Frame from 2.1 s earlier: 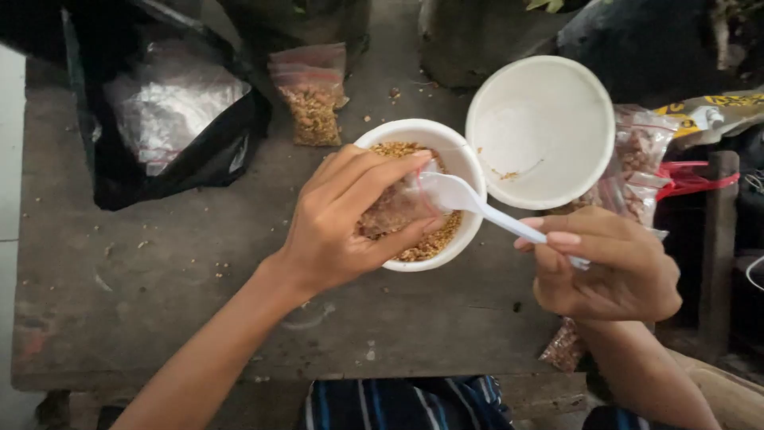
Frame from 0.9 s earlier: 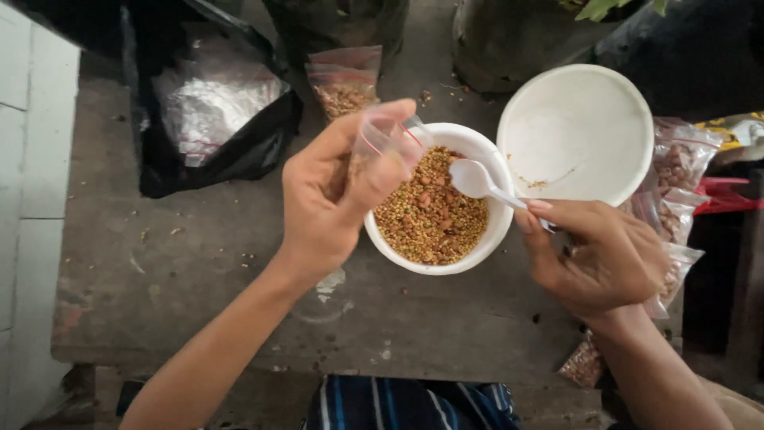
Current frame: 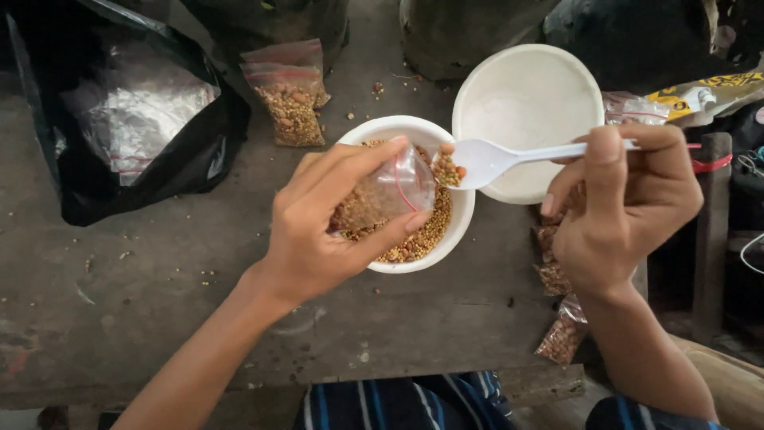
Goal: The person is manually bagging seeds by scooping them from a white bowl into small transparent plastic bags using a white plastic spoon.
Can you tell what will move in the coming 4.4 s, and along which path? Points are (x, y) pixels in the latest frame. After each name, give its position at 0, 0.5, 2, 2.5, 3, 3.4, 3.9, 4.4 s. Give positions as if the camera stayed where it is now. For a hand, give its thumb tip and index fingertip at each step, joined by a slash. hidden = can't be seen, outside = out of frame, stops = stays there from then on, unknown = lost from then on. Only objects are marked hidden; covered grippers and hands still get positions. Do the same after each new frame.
white plastic spoon: (528, 155) (489, 199) (469, 180) (522, 162) (538, 164) (507, 188) (486, 223) (511, 190)
small clear zip bag of seeds: (382, 193) (386, 199) (376, 195) (386, 197) (394, 206) (392, 207) (390, 205) (363, 186)
left hand: (424, 213)/(398, 147) (426, 214)/(406, 154) (405, 207)/(391, 152) (413, 212)/(398, 156) (430, 218)/(411, 163) (429, 220)/(414, 167) (428, 219)/(413, 163) (390, 195)/(387, 173)
right hand: (603, 133)/(597, 153) (552, 212)/(556, 210) (509, 155)/(512, 164) (594, 126)/(586, 145) (632, 139)/(618, 149) (590, 173)/(584, 189) (547, 258)/(554, 253) (561, 175)/(564, 176)

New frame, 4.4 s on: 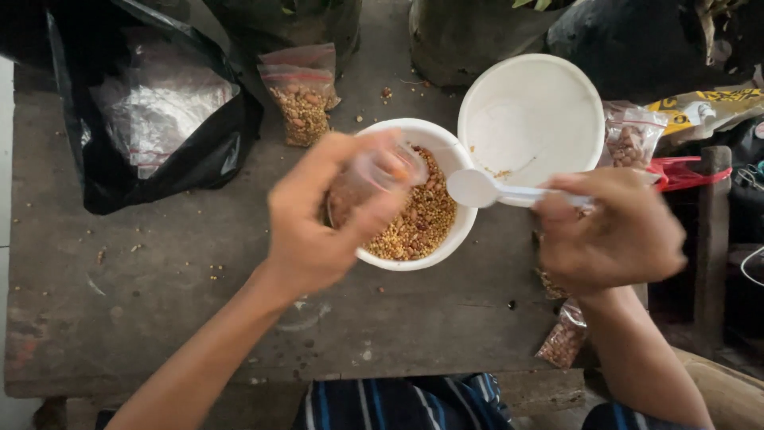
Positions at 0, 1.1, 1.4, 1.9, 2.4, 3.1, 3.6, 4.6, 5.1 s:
white plastic spoon: (513, 192) (492, 180) (534, 172) (528, 182) (480, 236) (545, 182) (460, 200) (558, 170) (506, 217)
small clear zip bag of seeds: (370, 183) (327, 158) (377, 192) (397, 210) (396, 211) (394, 202) (364, 197) (407, 209) (401, 210)
left hand: (396, 192)/(394, 172) (303, 141)/(360, 102) (412, 211)/(411, 149) (437, 229)/(427, 169) (434, 228)/(424, 170) (420, 217)/(416, 165) (382, 210)/(388, 155) (436, 225)/(422, 174) (432, 229)/(422, 178)
right hand: (562, 178)/(565, 179) (547, 143)/(542, 158) (605, 135)/(595, 158) (609, 153)/(596, 169) (538, 254)/(531, 256) (588, 186)/(609, 189) (478, 197)/(492, 192) (630, 151)/(616, 170) (563, 224)/(578, 216)

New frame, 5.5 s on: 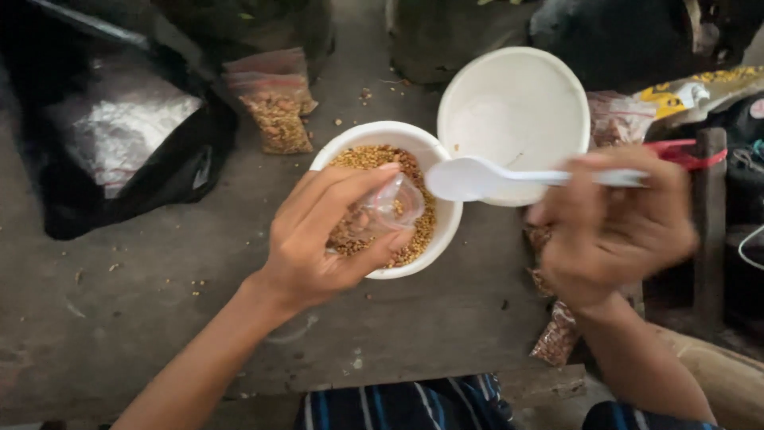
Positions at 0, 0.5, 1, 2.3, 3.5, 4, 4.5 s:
white plastic spoon: (525, 178) (460, 195) (453, 187) (477, 218) (482, 184) (443, 190) (472, 172)
small clear zip bag of seeds: (375, 211) (372, 210) (368, 213) (378, 215) (302, 175) (294, 166) (302, 159)
left hand: (407, 228)/(388, 173) (401, 228)/(379, 171) (401, 227)/(379, 168) (415, 233)/(400, 181) (279, 167)/(317, 114) (254, 141)/(322, 98) (340, 177)/(326, 96)
right hand: (587, 162)/(584, 168) (479, 187)/(483, 186) (481, 166)/(485, 169) (536, 223)/(541, 220) (520, 175)/(525, 175) (467, 185)/(472, 181) (512, 146)/(506, 158)

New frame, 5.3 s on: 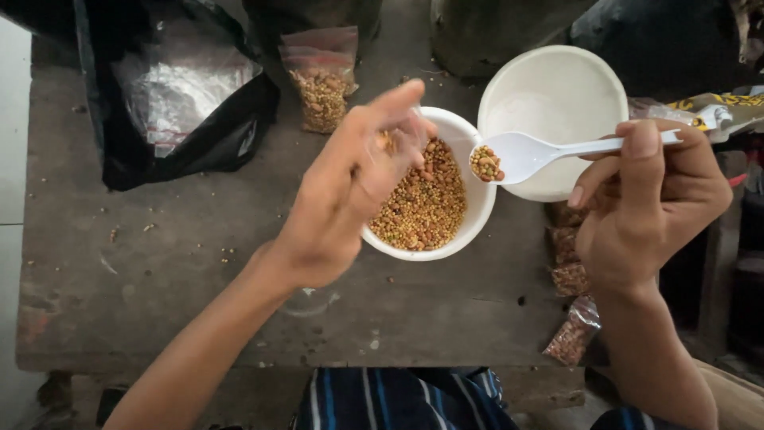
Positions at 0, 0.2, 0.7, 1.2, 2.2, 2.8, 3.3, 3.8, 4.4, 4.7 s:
white plastic spoon: (566, 150) (572, 154) (521, 186) (579, 180) (488, 181) (535, 156) (560, 155) (536, 175) (560, 181) (561, 173)
small clear zip bag of seeds: (388, 161) (414, 191) (420, 196) (406, 178) (361, 150) (367, 168) (422, 196) (420, 197) (403, 183) (362, 148)
left hand: (399, 159)/(415, 89) (442, 217)/(436, 140) (449, 216)/(444, 150) (432, 197)/(428, 132) (387, 148)/(392, 74) (359, 151)/(403, 100) (451, 227)/(454, 138) (455, 219)/(447, 148) (440, 198)/(434, 140) (321, 120)/(394, 96)
right hand: (644, 128)/(613, 143) (653, 131)/(621, 146) (571, 181)/(563, 188) (671, 187)/(638, 184) (510, 173)/(519, 163) (594, 127)/(586, 149) (622, 128)/(606, 149) (595, 154)/(584, 170) (645, 207)/(651, 198) (639, 180)/(622, 173)

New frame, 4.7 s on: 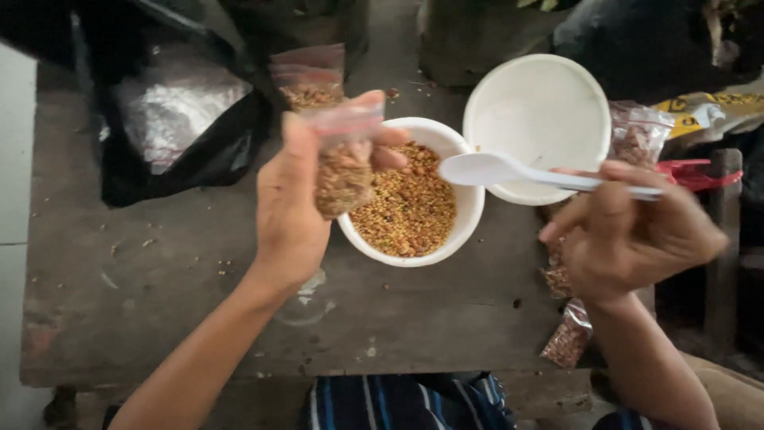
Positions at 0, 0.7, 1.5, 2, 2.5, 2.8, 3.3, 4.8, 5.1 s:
white plastic spoon: (543, 177) (488, 181) (484, 176) (544, 161) (518, 180) (512, 186) (524, 206) (446, 208) (446, 208)
small clear zip bag of seeds: (344, 159) (366, 160) (359, 165) (415, 191) (418, 198) (418, 197) (412, 198) (453, 273) (441, 227)
left hand: (302, 133)/(374, 108) (400, 187)/(416, 125) (323, 126)/(391, 106) (430, 217)/(429, 147) (436, 222)/(440, 152) (438, 221)/(439, 152) (440, 212)/(435, 154) (443, 276)/(500, 235) (434, 252)/(470, 202)
right hand: (618, 182)/(602, 175) (515, 175)/(527, 171) (520, 161)/(522, 168) (608, 136)/(591, 159) (563, 157)/(560, 176) (559, 170)/(559, 178) (581, 215)/(577, 199) (436, 299)/(441, 220) (443, 249)/(445, 238)

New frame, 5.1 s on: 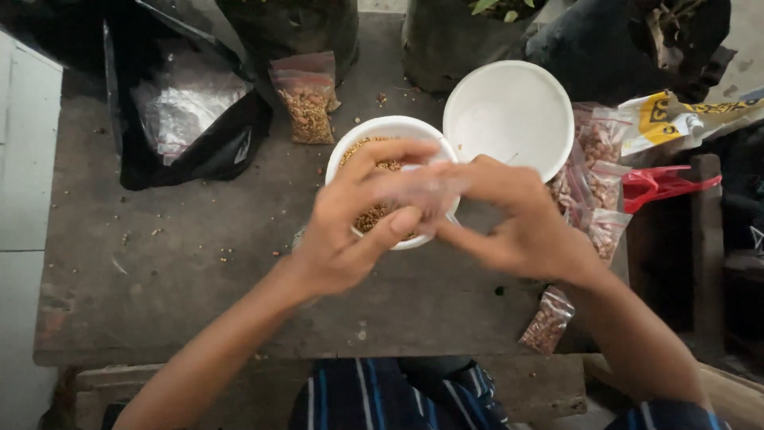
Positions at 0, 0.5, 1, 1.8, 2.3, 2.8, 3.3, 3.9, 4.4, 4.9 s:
small clear zip bag of seeds: (418, 201) (447, 191) (434, 201) (394, 180) (301, 113) (303, 122) (264, 121) stops
empty small clear zip bag: hidden hidden hidden hidden hidden hidden hidden hidden (184, 107) (228, 124)
left hand: (408, 213)/(439, 175) (434, 238)/(431, 194) (425, 220)/(426, 191) (363, 165)/(380, 158) (263, 104)/(293, 110) (300, 123)/(283, 95) (60, 77)/(33, 57) (91, 100)/(87, 94) (93, 103)/(84, 100) (147, 153)/(110, 102)
right hand: (422, 224)/(423, 213) (443, 226)/(438, 199) (432, 234)/(434, 223) (436, 210)/(438, 177) (466, 176)/(462, 164) (457, 177)/(453, 167) (299, 154)/(274, 143) (218, 158)/(212, 105) (204, 153)/(215, 140) (267, 109)/(241, 80)

